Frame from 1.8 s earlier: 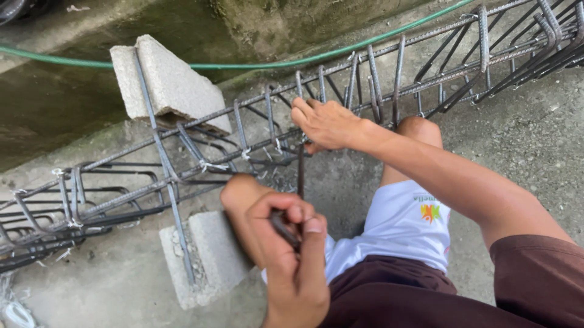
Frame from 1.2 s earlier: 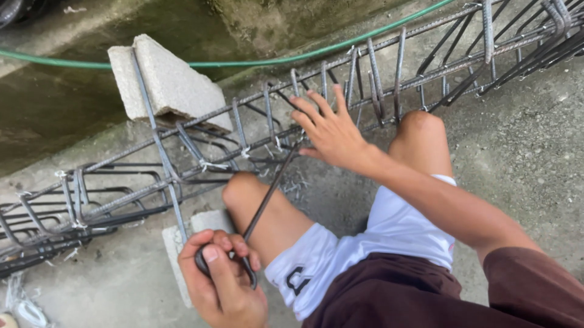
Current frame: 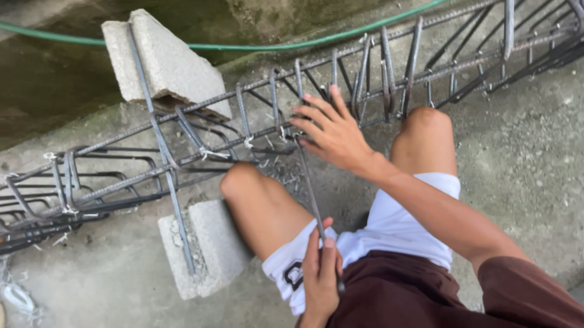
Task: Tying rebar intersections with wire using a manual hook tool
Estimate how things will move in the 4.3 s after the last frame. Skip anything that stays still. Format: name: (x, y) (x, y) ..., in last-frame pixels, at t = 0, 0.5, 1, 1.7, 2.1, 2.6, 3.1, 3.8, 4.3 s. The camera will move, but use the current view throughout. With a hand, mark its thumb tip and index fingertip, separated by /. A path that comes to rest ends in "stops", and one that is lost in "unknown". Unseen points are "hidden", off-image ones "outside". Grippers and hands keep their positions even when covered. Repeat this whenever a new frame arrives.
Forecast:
metal rebar tying hook with loop handle: (316, 211) (318, 206) (317, 217) (221, 250) (231, 270) (231, 261) (245, 236) (276, 204) (297, 172)
short piece of silver tie wire: hidden hidden hidden hidden hidden hidden hidden (323, 158) (336, 168)
left hand: (329, 244)/(330, 221) (332, 239)/(337, 228) (347, 236)/(341, 230) (262, 276)/(260, 265) (272, 298)/(267, 287) (269, 291)/(266, 279) (280, 268)/(277, 257) (302, 220)/(301, 221) (319, 198)/(321, 195)
right hand: (304, 141)/(294, 119) (307, 133)/(300, 122) (305, 135)/(300, 125) (315, 190)/(307, 184) (300, 188)/(297, 177) (304, 184)/(305, 184) (324, 172)/(320, 170) (330, 184)/(328, 183) (330, 194)/(330, 192)

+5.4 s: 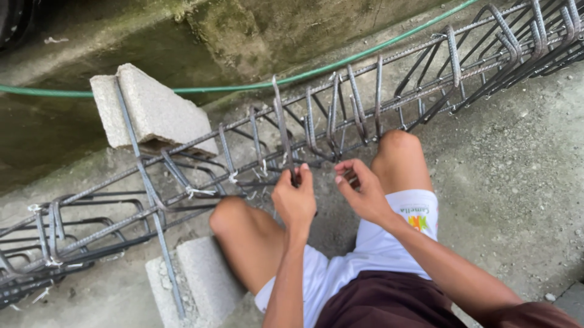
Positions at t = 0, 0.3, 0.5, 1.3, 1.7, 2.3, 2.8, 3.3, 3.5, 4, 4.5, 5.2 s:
metal rebar tying hook with loop handle: (287, 146) (289, 143) (290, 139) (288, 146) (289, 141) (302, 137) (304, 143) (299, 139) (296, 143) (296, 139) (297, 129) (299, 138)
short piece of silver tie wire: (315, 167) (314, 157) (314, 153) (308, 160) (308, 159) (310, 147) (312, 143) (312, 141) (312, 145) (312, 148) (316, 148) (317, 144)
left hand: (305, 167)/(303, 177) (306, 163)/(302, 169) (305, 160)/(301, 168) (305, 167)/(303, 175) (305, 165)/(301, 172) (305, 163)/(299, 174) (309, 160)/(299, 161) (305, 162)/(303, 169) (302, 165)/(302, 173) (300, 161)/(298, 168) stops
right hand: (338, 181)/(338, 171) (334, 160)/(333, 140) (327, 153)/(324, 125) (315, 162)/(316, 129) (312, 156)/(312, 128) (316, 148)/(312, 133) (317, 136)/(314, 131) (317, 134)/(314, 130) (317, 139)/(316, 136) (317, 142)/(316, 140) (315, 161)/(316, 139) (313, 151)/(317, 139)

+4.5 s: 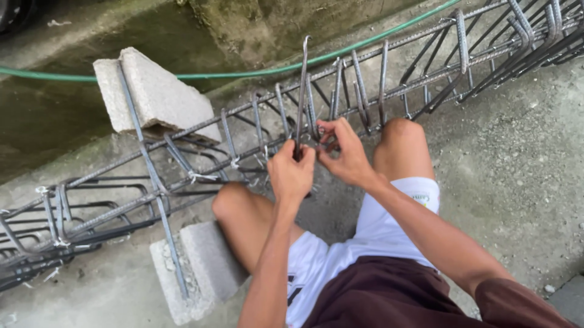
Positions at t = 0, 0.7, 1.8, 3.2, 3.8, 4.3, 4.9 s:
metal rebar tying hook with loop handle: (300, 115) (301, 124) (302, 133) (283, 162) (281, 178) (278, 183) (277, 190)
left hand: (307, 148)/(302, 157) (306, 150)/(299, 159) (302, 153)/(300, 154) (281, 189)/(281, 179) (264, 217)/(263, 198) (257, 223)/(256, 200) (260, 223)/(259, 208)
right hand: (318, 148)/(319, 125) (316, 137)/(320, 125) (319, 132)/(319, 129) (319, 118)/(302, 140) (321, 119)/(307, 139) (315, 122)/(303, 140) (308, 130)/(307, 142)

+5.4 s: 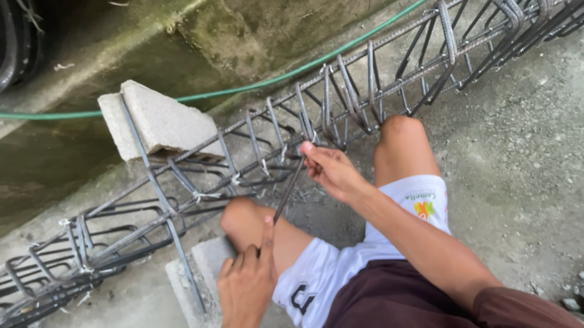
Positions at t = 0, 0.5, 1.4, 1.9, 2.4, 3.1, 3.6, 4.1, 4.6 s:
metal rebar tying hook with loop handle: (283, 202) (282, 207) (291, 213) (291, 212) (294, 212) (301, 212) (310, 220) (298, 221) (286, 226)
left hand: (263, 254)/(267, 218) (294, 269)/(262, 228) (295, 290)/(276, 235) (302, 289)/(275, 231) (307, 287)/(275, 233) (318, 281)/(291, 240) (315, 282)/(313, 235) (295, 282)/(309, 276) (268, 278)/(277, 268)

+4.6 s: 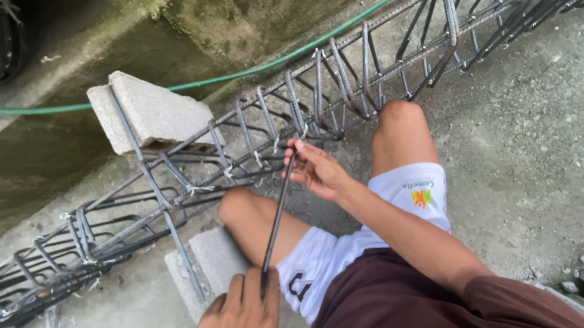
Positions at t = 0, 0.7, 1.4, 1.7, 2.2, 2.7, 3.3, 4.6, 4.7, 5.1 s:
metal rebar tying hook with loop handle: (276, 221) (280, 225) (286, 222) (290, 221) (293, 223) (304, 222) (291, 220) (274, 221) (275, 224) (279, 223)
left hand: (258, 275)/(266, 264) (293, 298)/(272, 263) (297, 291)/(269, 297) (302, 293)/(276, 295) (296, 299)/(287, 304) (289, 304)/(312, 303) (256, 285)/(279, 279) (273, 287)/(262, 276) (269, 290)/(262, 277) (265, 295)/(266, 281)
right hand: (301, 146)/(290, 142) (307, 147)/(296, 147) (303, 151)/(293, 149) (306, 150)/(296, 145) (303, 150)/(302, 152) (315, 158)/(295, 156) (297, 168)/(287, 164) (288, 167)/(282, 167) (287, 167)/(282, 169) (315, 159)/(318, 149)

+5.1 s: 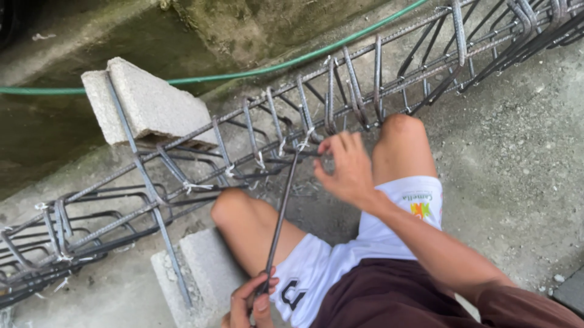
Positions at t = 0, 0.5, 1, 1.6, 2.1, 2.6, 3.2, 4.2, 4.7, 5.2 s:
metal rebar tying hook with loop handle: (279, 222) (265, 217) (281, 222) (305, 220) (311, 217) (293, 219) (296, 217) (303, 211) (305, 211) (301, 216)
left hand: (262, 295)/(262, 281) (240, 279)/(242, 269) (227, 280)/(249, 270) (289, 305)/(311, 274) (336, 311)/(332, 265) (312, 269)/(295, 276) (289, 278)/(301, 277) (314, 285)/(307, 262) (319, 274)/(305, 273) (338, 284)/(320, 288)
right hand: (320, 160)/(324, 149) (306, 144)/(315, 120) (309, 143)/(292, 106) (310, 138)/(295, 115) (309, 138)/(299, 119) (310, 141)/(297, 120) (314, 142)/(297, 120) (312, 142)/(299, 120) (310, 143)/(295, 121) (310, 145)/(295, 122)

